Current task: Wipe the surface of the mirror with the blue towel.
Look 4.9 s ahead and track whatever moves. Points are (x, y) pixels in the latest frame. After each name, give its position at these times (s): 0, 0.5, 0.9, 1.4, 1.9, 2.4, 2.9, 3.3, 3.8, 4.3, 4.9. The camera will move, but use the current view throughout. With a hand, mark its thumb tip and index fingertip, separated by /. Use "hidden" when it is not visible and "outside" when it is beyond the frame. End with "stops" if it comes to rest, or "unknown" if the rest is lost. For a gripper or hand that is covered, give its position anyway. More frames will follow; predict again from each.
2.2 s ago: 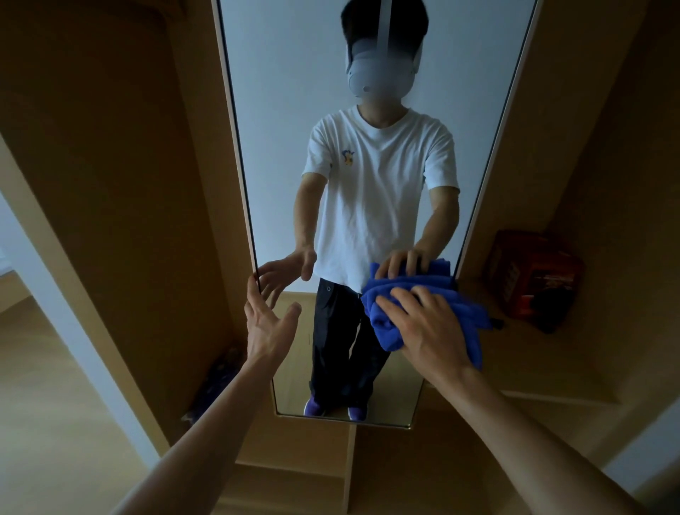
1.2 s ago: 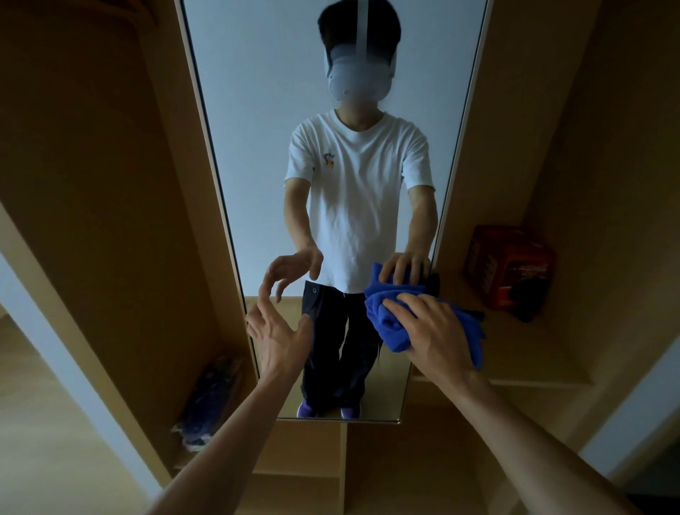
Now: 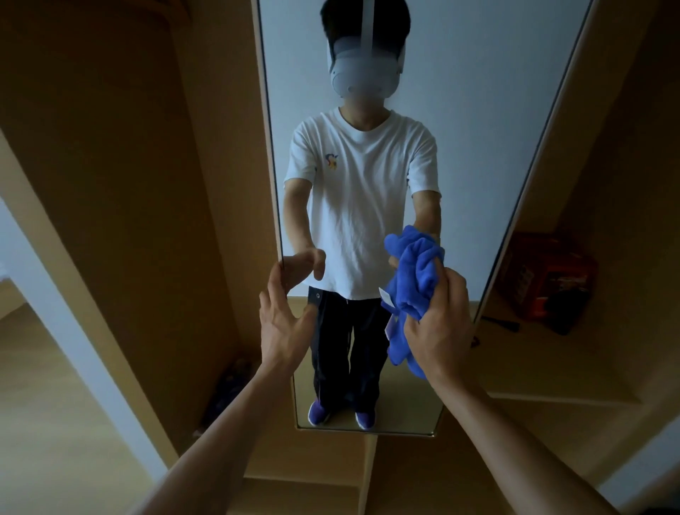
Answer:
blue towel: (416, 297) (321, 304) (329, 324) (341, 322) (345, 328) (345, 338) (338, 363) (337, 356) (336, 362) (335, 365) (337, 367)
left hand: (314, 305)/(278, 262) (277, 285)/(288, 253) (263, 278)/(279, 263) (276, 307)/(282, 288) (277, 307)/(284, 296) (279, 319)/(291, 313) (283, 338)/(294, 331) (282, 337)/(296, 331) (282, 341)/(298, 337) (280, 340)/(303, 332) (283, 348)/(311, 339)
right hand: (409, 296)/(430, 264) (313, 317)/(328, 273) (323, 332)/(306, 293) (329, 334)/(316, 297) (329, 344)/(314, 306) (329, 357)/(312, 313) (321, 381)/(307, 340) (318, 362)/(304, 334) (310, 365)/(302, 351) (318, 366)/(304, 348) (310, 370)/(305, 354)

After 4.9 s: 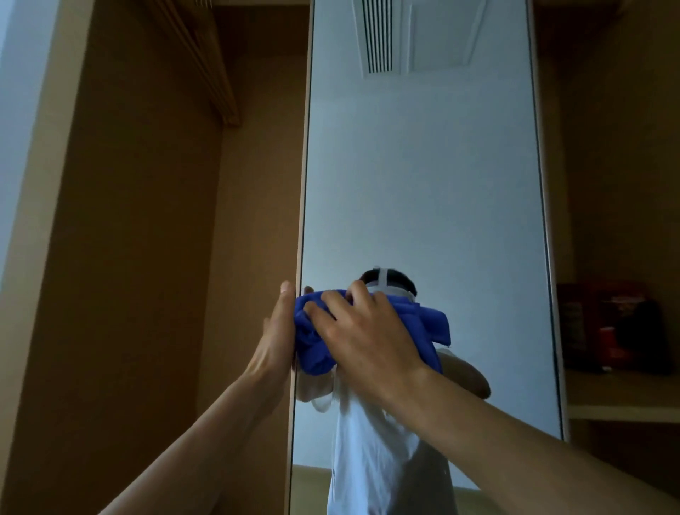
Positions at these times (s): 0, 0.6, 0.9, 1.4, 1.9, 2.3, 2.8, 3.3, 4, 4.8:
blue towel: (368, 333) (409, 329) (427, 301) (447, 334) (485, 287) (506, 351) (526, 302) (535, 348) (507, 297) (341, 355)
left hand: (290, 281)/(327, 300) (307, 279)/(317, 298) (316, 286)/(314, 301) (340, 287)/(326, 301) (353, 287)/(315, 274) (355, 288)/(297, 269) (356, 292)/(294, 270) (359, 299)/(294, 269) (350, 304)/(296, 263) (267, 289)/(325, 313)
right hand: (326, 341)/(318, 310) (378, 334)/(353, 302) (400, 297)/(375, 267) (415, 339)/(395, 311) (458, 278)/(438, 239) (486, 353)/(460, 309) (516, 300)/(498, 257) (528, 342)/(510, 301) (514, 268)/(517, 259) (322, 340)/(309, 315)

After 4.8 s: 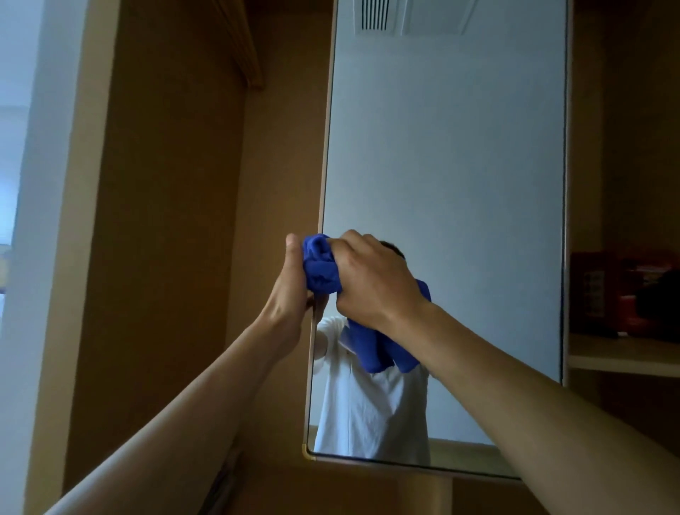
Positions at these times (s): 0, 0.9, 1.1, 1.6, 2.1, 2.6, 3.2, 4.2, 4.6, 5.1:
blue towel: (359, 297) (380, 361) (381, 364) (399, 313) (427, 333) (457, 341) (488, 293) (538, 311) (546, 367) (555, 322)
left hand: (293, 234)/(345, 258) (298, 290)/(320, 286) (301, 293)/(323, 290) (306, 308)/(319, 295) (323, 306)/(318, 304) (333, 307)/(318, 297) (367, 316)/(314, 292) (384, 324)/(314, 293) stops
right hand: (342, 283)/(330, 260) (348, 377)/(328, 346) (352, 369)/(330, 348) (370, 312)/(350, 293) (398, 320)/(380, 305) (424, 337)/(405, 324) (456, 291)/(435, 265) (522, 310)/(496, 279) (518, 374)/(493, 326) (533, 323)/(516, 278)

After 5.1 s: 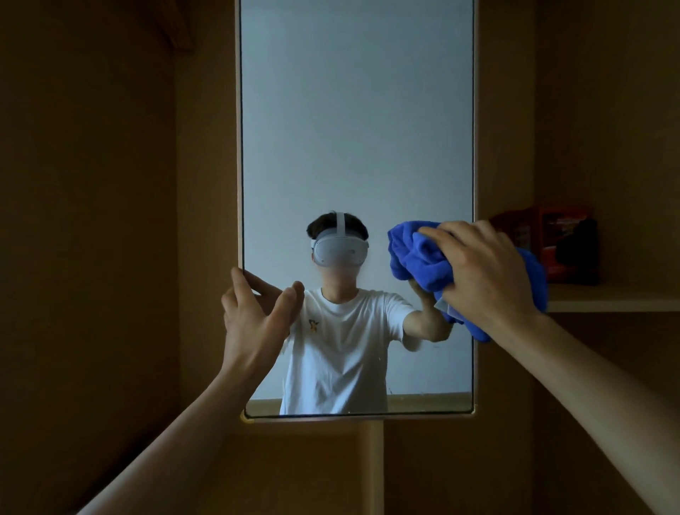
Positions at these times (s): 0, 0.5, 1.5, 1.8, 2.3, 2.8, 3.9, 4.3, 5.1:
blue towel: (462, 272) (456, 302) (342, 297) (279, 313) (301, 323) (304, 393) (345, 336) (369, 381) (415, 375)
left hand: (301, 288)/(239, 262) (302, 289)/(241, 261) (246, 280)/(240, 266) (216, 274)/(264, 280) (212, 304)/(255, 306) (214, 324)/(249, 317) (243, 338)/(258, 334) (260, 336)/(247, 326) (283, 355)/(238, 327)
right hand: (445, 275)/(429, 234) (448, 300)/(442, 257) (336, 291)/(340, 253) (266, 299)/(271, 269) (274, 319)/(255, 305) (267, 422)/(251, 386) (329, 327)/(309, 304) (338, 397)/(319, 370) (387, 382)/(371, 350)

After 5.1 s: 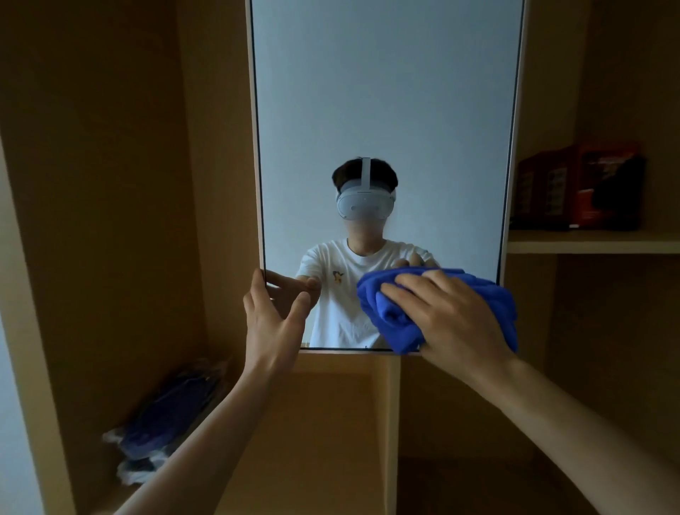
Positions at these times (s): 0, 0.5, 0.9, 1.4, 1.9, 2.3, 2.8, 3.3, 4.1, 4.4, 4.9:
blue towel: (436, 312) (465, 279) (477, 325) (495, 297) (491, 297) (473, 291) (383, 298) (314, 324) (340, 353) (359, 349) (396, 350)
left hand: (303, 293)/(258, 266) (310, 292)/(255, 264) (315, 294)/(257, 266) (306, 296)/(259, 267) (305, 297)/(261, 267) (299, 296)/(271, 271) (279, 283)/(279, 272) (230, 270)/(277, 277) (252, 284)/(270, 281) (269, 298)/(279, 291) (287, 312)/(274, 296)
right hand: (407, 319)/(391, 288) (443, 280)/(424, 240) (448, 335)/(430, 300) (485, 290)/(469, 251) (496, 288)/(507, 265) (477, 283)/(496, 261) (381, 292)/(395, 262) (306, 328)/(283, 286) (317, 354)/(298, 325) (324, 354)/(317, 330) (371, 348)/(352, 324)

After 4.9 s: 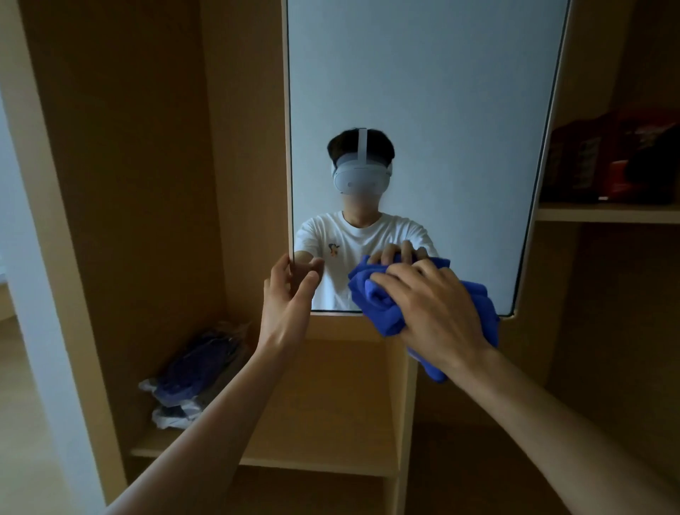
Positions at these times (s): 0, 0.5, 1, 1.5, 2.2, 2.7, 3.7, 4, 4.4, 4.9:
blue towel: (421, 310) (445, 331) (482, 331) (513, 304) (507, 323) (484, 328) (317, 317) (347, 272) (345, 103) outside
left hand: (317, 272)/(303, 257) (321, 283)/(286, 256) (334, 286)/(286, 259) (333, 288)/(286, 260) (309, 286)/(285, 260) (288, 287)/(287, 267) (263, 251)/(308, 269) (281, 185)/(303, 202) (297, 17)/(295, 38) outside
right hand: (397, 308)/(379, 285) (409, 335)/(399, 314) (447, 333)/(439, 310) (490, 300)/(473, 274) (493, 332)/(506, 288) (475, 333)/(487, 297) (308, 303)/(303, 277) (344, 255)/(340, 231) (336, 95)/(335, 69) outside

